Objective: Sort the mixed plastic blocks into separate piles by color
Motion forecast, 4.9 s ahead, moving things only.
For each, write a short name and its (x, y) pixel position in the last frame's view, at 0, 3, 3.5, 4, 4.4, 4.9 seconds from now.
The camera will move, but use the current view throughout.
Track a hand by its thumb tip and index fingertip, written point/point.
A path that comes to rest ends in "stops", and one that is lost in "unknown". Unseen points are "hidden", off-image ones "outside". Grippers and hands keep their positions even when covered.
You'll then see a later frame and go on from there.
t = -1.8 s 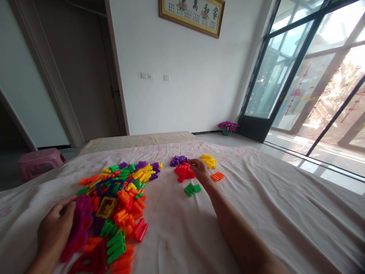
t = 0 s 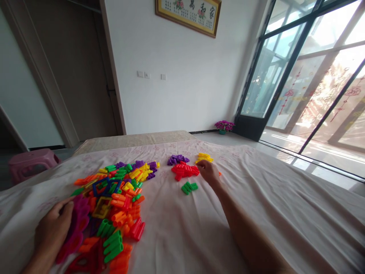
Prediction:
magenta flower-shaped plate: (76, 226) hidden hidden (76, 225) (77, 224) (88, 222)
orange tube block: hidden (134, 212) (134, 212) (134, 217) (135, 219) (170, 175)
right hand: (199, 169)/(196, 167) (163, 193)/(156, 193) (139, 217)/(131, 214) (140, 224)/(131, 216) (137, 230)/(131, 217) (170, 180)/(170, 171)

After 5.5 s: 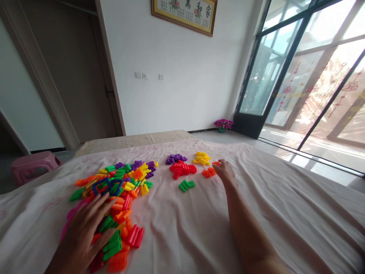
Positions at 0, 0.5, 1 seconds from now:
green four-tube block: (112, 245) (112, 231) (113, 219)
left hand: (112, 226)/(114, 200) (135, 240)/(146, 221) (152, 200)/(155, 192)
right hand: (215, 165)/(218, 162) (221, 163)/(222, 165) (211, 161)/(209, 158)

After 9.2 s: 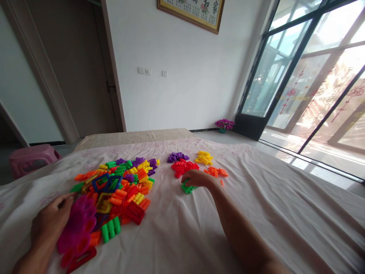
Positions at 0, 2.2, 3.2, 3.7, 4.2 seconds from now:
right hand: (189, 185)/(181, 183) (197, 170)/(189, 169) (147, 206)/(147, 199) (193, 168)/(188, 160) (214, 167)/(210, 162)

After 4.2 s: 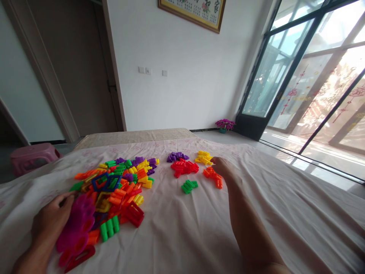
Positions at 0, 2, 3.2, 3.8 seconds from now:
yellow tube block: (139, 199) (139, 199) (153, 185) (207, 155)
right hand: (214, 167)/(209, 162) (185, 162)/(180, 160) (155, 190)/(151, 184) (210, 158)/(209, 153)

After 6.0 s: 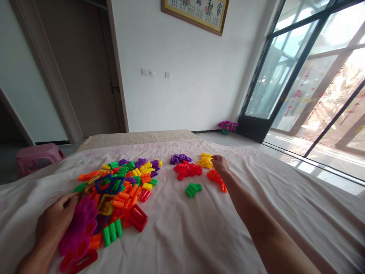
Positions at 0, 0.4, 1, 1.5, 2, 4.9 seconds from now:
yellow tube block: (147, 186) (147, 186) (146, 186) (198, 156) hidden hidden
right hand: (213, 161)/(212, 157) (187, 164)/(183, 161) (147, 188)/(149, 186) (199, 156)/(198, 156) (193, 159)/(190, 156) (184, 166)/(179, 163)

